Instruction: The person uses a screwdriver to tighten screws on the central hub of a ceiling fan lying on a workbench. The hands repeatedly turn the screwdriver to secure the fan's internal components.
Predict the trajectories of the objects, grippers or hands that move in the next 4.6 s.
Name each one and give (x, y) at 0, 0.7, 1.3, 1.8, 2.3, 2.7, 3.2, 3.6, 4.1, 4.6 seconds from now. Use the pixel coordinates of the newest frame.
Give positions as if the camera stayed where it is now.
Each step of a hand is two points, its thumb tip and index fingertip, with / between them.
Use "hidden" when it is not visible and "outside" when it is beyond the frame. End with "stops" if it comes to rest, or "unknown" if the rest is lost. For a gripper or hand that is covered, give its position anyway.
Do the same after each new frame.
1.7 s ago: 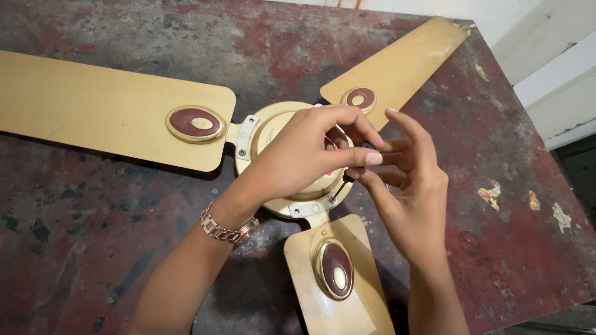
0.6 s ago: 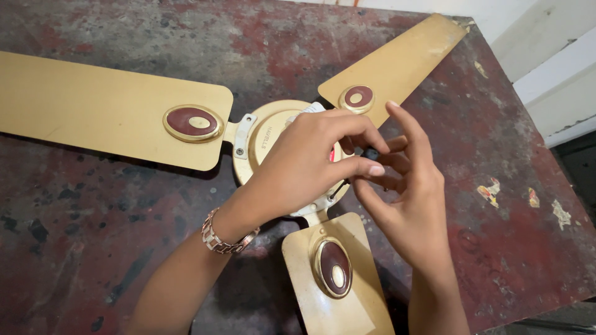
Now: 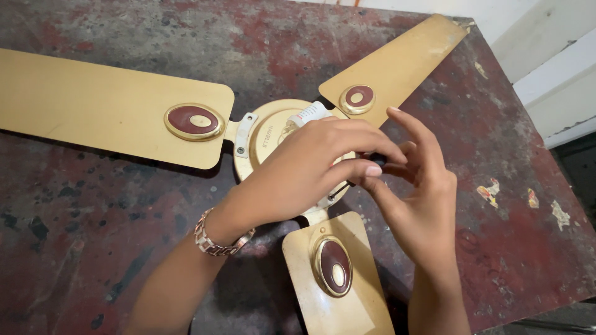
left hand: (382, 173)/(399, 156) (385, 179)/(382, 158) (389, 176)/(379, 154) (392, 186)/(374, 156) (385, 174)/(383, 152) (388, 181)/(377, 150) (386, 182)/(380, 159) (392, 189)/(394, 153) (376, 168)/(377, 153) (381, 178)/(385, 157)
right hand: (362, 170)/(393, 109) (360, 176)/(379, 118) (362, 172)/(379, 123) (360, 179)/(378, 129) (361, 168)/(377, 131) (363, 178)/(377, 121) (361, 180)/(375, 119) (375, 180)/(384, 116) (360, 177)/(385, 108) (365, 177)/(381, 118)

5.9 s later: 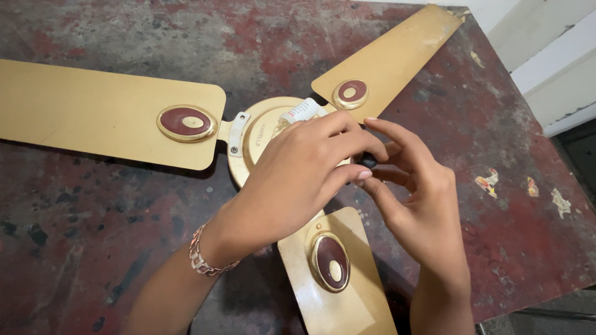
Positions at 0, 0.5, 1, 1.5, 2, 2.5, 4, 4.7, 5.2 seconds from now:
black-handled screwdriver: (362, 164) (356, 164) (367, 172) (361, 167) (360, 152) (364, 150) (375, 155) (365, 172) (364, 166)
left hand: (367, 174)/(375, 155) (383, 180)/(356, 146) (380, 186)/(379, 157) (381, 179)/(365, 151) (350, 171)/(386, 141) (357, 166)/(378, 141) (363, 160)/(397, 129) (378, 161)/(392, 145) (381, 156)/(386, 140)
right hand: (362, 175)/(371, 122) (362, 179)/(364, 133) (361, 179)/(368, 132) (360, 174)/(367, 137) (363, 169)/(371, 126) (360, 171)/(368, 128) (363, 163)/(375, 122) (361, 167)/(371, 131) (358, 162)/(368, 126)

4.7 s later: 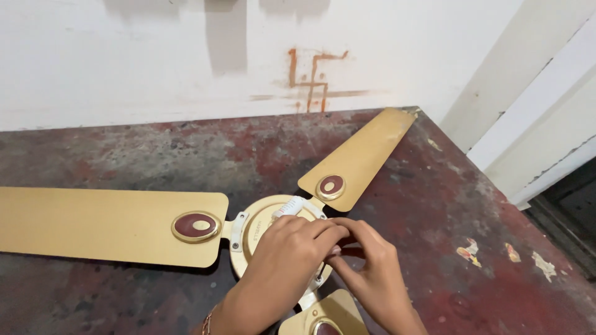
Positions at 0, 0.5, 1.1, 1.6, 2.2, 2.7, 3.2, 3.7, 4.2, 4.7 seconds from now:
black-handled screwdriver: (329, 258) (329, 252) (329, 249) (329, 244) (332, 247) (331, 244) (336, 242) (330, 244) (333, 240) (335, 243)
left hand: (333, 250)/(342, 237) (337, 245)/(339, 233) (343, 245)/(330, 232) (344, 245)/(331, 224) (342, 247)/(350, 224) (341, 243)/(337, 229) (352, 256)/(345, 226) (341, 240)/(342, 231) (349, 249)/(332, 228) (345, 250)/(353, 227)
right hand: (328, 252)/(332, 223) (327, 247)/(331, 219) (329, 245)/(335, 218) (333, 249)/(335, 217) (340, 246)/(343, 202) (324, 258)/(333, 200) (345, 254)/(345, 207) (333, 251)/(341, 194) (346, 252)/(344, 207) (344, 246)/(344, 202)

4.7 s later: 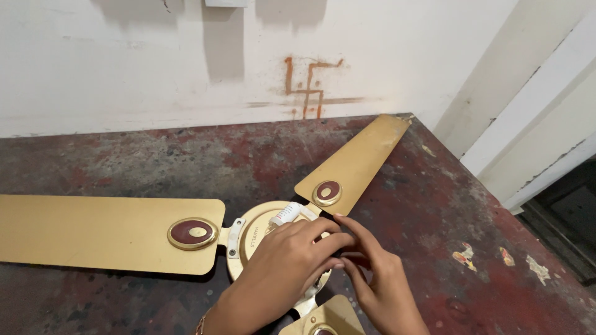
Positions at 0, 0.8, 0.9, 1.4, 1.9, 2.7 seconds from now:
left hand: (343, 266)/(350, 242) (348, 265)/(330, 242) (349, 262)/(331, 239) (338, 258)/(336, 241) (348, 267)/(337, 245) (335, 255)/(332, 241)
right hand: (342, 262)/(340, 217) (336, 268)/(338, 224) (338, 268)/(339, 224) (338, 261)/(336, 213) (338, 270)/(337, 219) (326, 268)/(335, 208)

